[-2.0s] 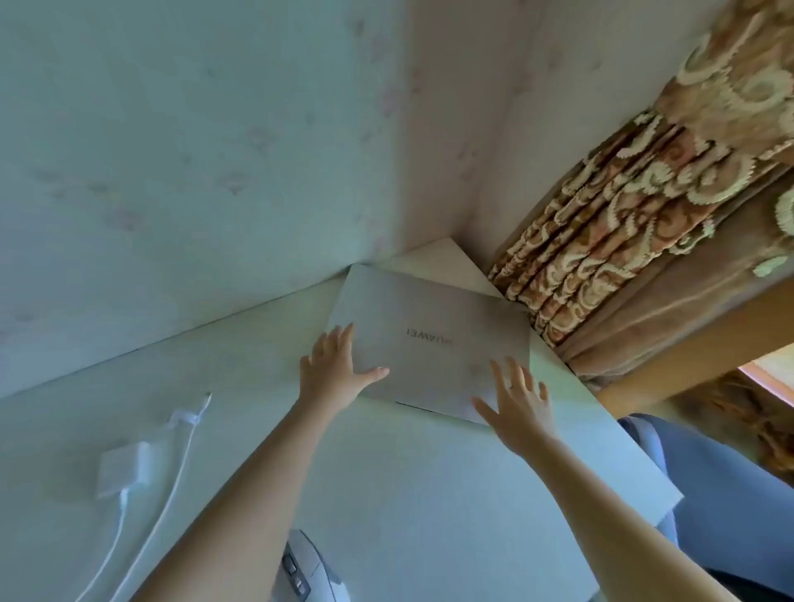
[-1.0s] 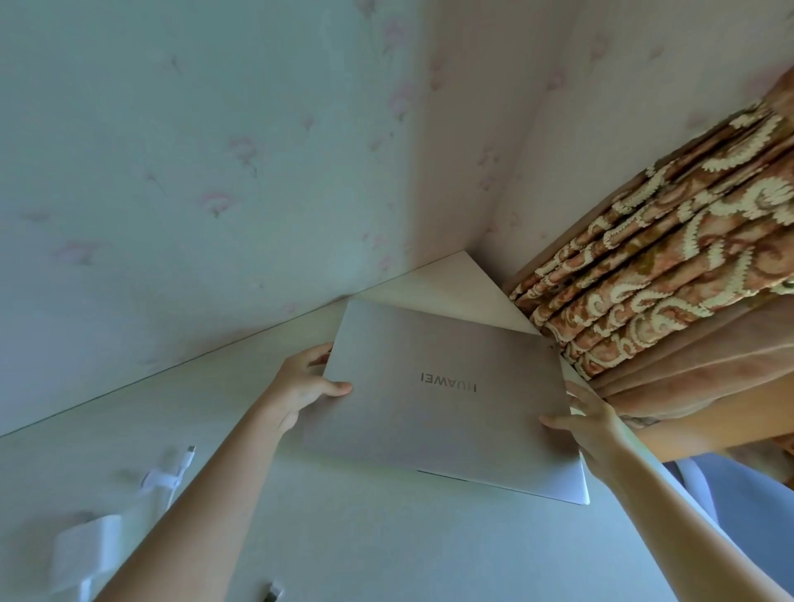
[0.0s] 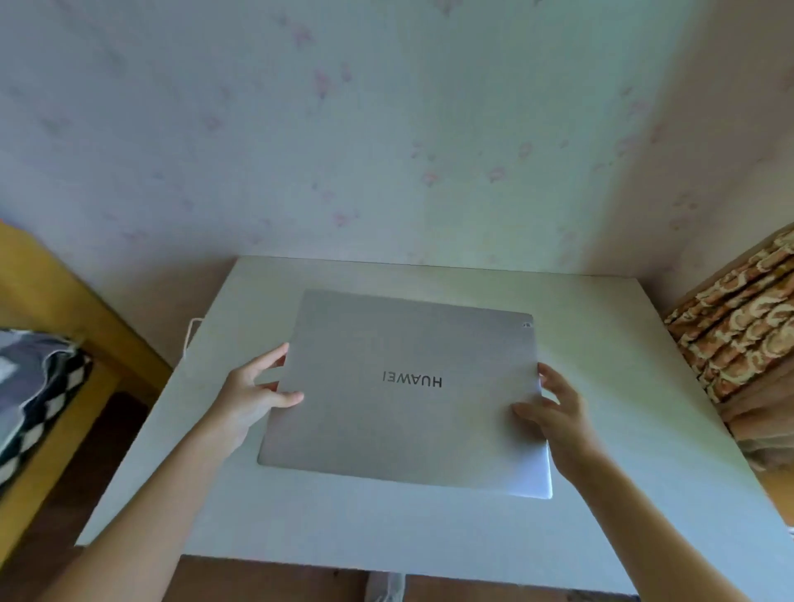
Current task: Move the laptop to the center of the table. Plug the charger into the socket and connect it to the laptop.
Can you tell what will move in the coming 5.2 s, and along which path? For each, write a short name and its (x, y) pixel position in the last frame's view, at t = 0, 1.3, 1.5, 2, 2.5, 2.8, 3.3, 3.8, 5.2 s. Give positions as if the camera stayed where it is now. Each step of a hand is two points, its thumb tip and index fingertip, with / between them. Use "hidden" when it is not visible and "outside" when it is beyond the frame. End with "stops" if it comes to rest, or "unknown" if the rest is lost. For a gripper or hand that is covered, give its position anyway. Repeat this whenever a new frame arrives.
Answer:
silver Huawei laptop: (412, 387) (266, 476) (273, 465) (278, 464) (275, 453) stops
white charger with cable: (190, 330) (190, 330) (190, 330) (190, 330) (190, 330) (190, 330) (301, 238) (208, 182) outside
left hand: (303, 402)/(293, 345) (125, 489)/(130, 444) (136, 480)/(139, 437) (154, 464)/(153, 427) (280, 373)/(278, 341) (351, 323)/(341, 302) (371, 301)/(352, 306) (309, 268)/(298, 264) outside
right hand: (517, 416)/(521, 370) (329, 496)/(333, 455) (333, 481)/(340, 441) (329, 476)/(338, 446) (339, 374)/(360, 339) (366, 342)/(382, 321) (374, 324)/(370, 318) (331, 244)/(329, 236) outside

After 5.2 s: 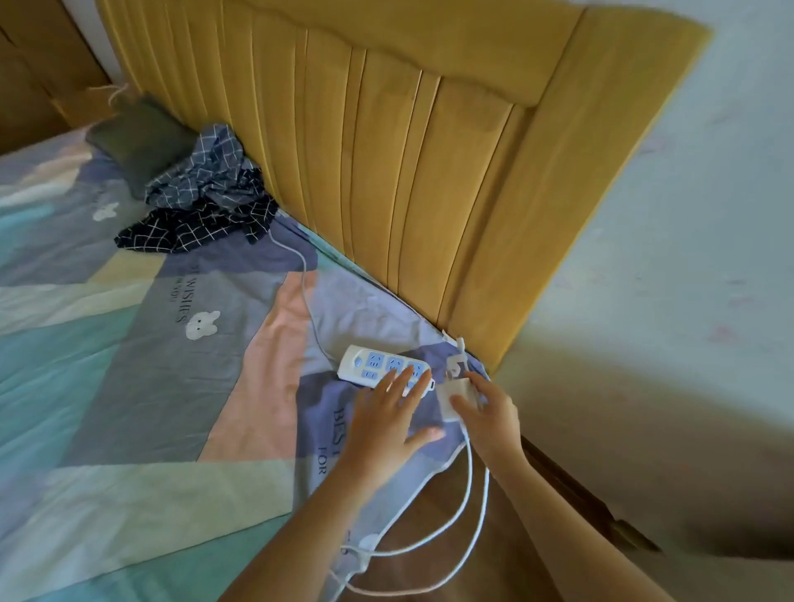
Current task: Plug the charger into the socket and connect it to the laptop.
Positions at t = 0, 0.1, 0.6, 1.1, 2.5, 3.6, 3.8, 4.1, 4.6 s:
white charger with cable: (455, 398) (446, 396) (416, 391) (410, 390) (411, 374) outside outside outside outside
left hand: (443, 429)/(425, 375) (413, 433)/(411, 380) (371, 421)/(394, 384) (372, 401)/(392, 381) (543, 373)/(541, 376) outside outside outside outside
right hand: (458, 397)/(456, 380) (448, 396)/(444, 385) (414, 375)/(416, 369) (411, 370)/(413, 368) (531, 440)/(546, 404) outside outside outside outside

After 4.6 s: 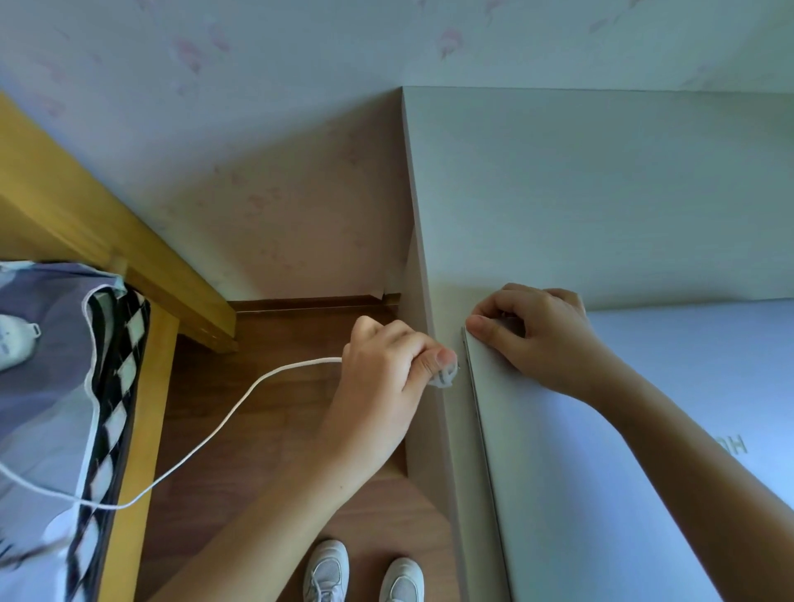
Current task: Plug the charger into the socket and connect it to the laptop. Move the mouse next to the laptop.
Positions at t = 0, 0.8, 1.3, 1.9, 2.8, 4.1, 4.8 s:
silver Huawei laptop: (682, 459) (685, 466) (692, 475) (683, 478) (657, 446) (657, 446) (677, 440)
white charger with cable: (304, 362) (286, 411) (306, 361) (307, 354) (356, 358) stops
left hand: (447, 345)/(441, 361) (440, 326)/(488, 336) (477, 352)/(477, 353) (481, 357)/(487, 342) (631, 470)/(602, 373) outside outside/(793, 314)
right hand: (466, 312)/(479, 329) (491, 299)/(494, 315) (504, 304)/(504, 324) (501, 313)/(498, 333) (664, 430)/(671, 372) outside outside

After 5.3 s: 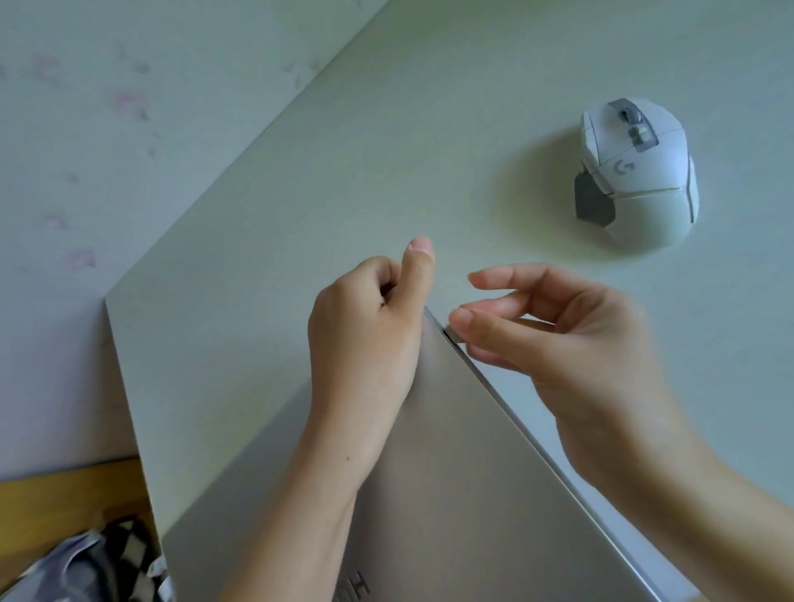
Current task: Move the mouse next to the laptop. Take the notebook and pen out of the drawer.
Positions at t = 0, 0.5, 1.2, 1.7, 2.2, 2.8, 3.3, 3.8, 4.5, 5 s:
silver Huawei laptop: (385, 521) (396, 521) (348, 574) stops
white wireless mouse: (638, 174) (638, 174) (638, 174) (623, 148) (567, 268) (585, 300) (550, 338) (549, 343) (626, 467) (626, 467)
left hand: (421, 236)/(398, 305) (429, 246)/(409, 317) (445, 443)/(409, 370) (444, 439)/(410, 368) (553, 321)/(484, 222) (521, 311)/(450, 265) (510, 436)/(458, 393) (505, 444)/(463, 396) outside/(529, 559) unknown
right hand: (453, 322)/(472, 283) (465, 341)/(457, 304) (507, 356)/(506, 301) (586, 212)/(589, 182) (569, 238)/(528, 206) (596, 277)/(594, 178) (555, 374)/(525, 351) (561, 391)/(541, 348) outside unknown

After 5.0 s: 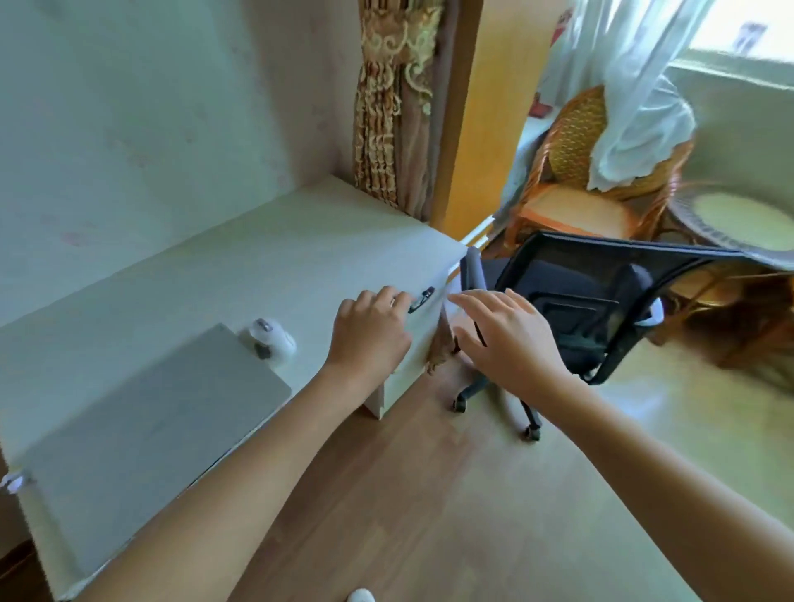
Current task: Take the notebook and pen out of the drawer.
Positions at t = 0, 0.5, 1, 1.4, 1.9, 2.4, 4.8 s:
left hand: (404, 326)/(407, 296) (742, 404)/(746, 371) outside outside outside outside outside
right hand: (459, 327)/(453, 296) outside outside outside outside outside outside

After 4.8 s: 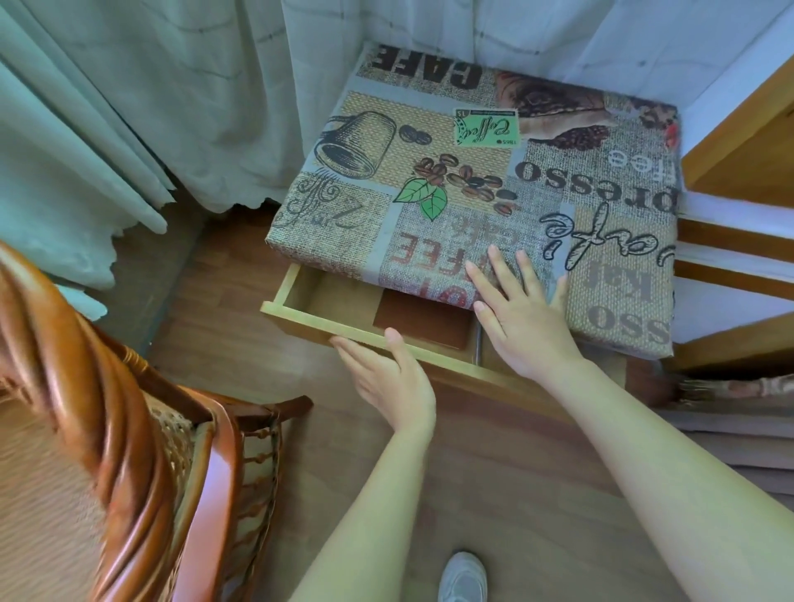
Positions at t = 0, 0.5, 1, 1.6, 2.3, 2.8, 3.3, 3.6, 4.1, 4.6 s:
wooden drawer: (440, 341) (441, 349) (437, 368) (439, 380) stops
brown notebook: (424, 319) (424, 319) (424, 319) (424, 319) (424, 319) (424, 319) (424, 319) (424, 319) (434, 331) (437, 338)
left hand: (383, 333)/(342, 338) (430, 352)/(410, 362) (420, 384)/(401, 402) (431, 364)/(412, 319) (433, 377)/(408, 300) (432, 380)/(411, 300) (432, 379)/(411, 300) (433, 378)/(411, 299) (430, 372)/(415, 307) (424, 342)/(416, 301)
right hand: (479, 299)/(472, 260) (482, 313)/(475, 266) (485, 318)/(476, 271) (476, 355)/(490, 308) (461, 379)/(471, 327) (464, 385)/(459, 325) (469, 391)/(477, 330) (465, 360)/(477, 312) (444, 363)/(461, 323) (451, 352)/(465, 322)

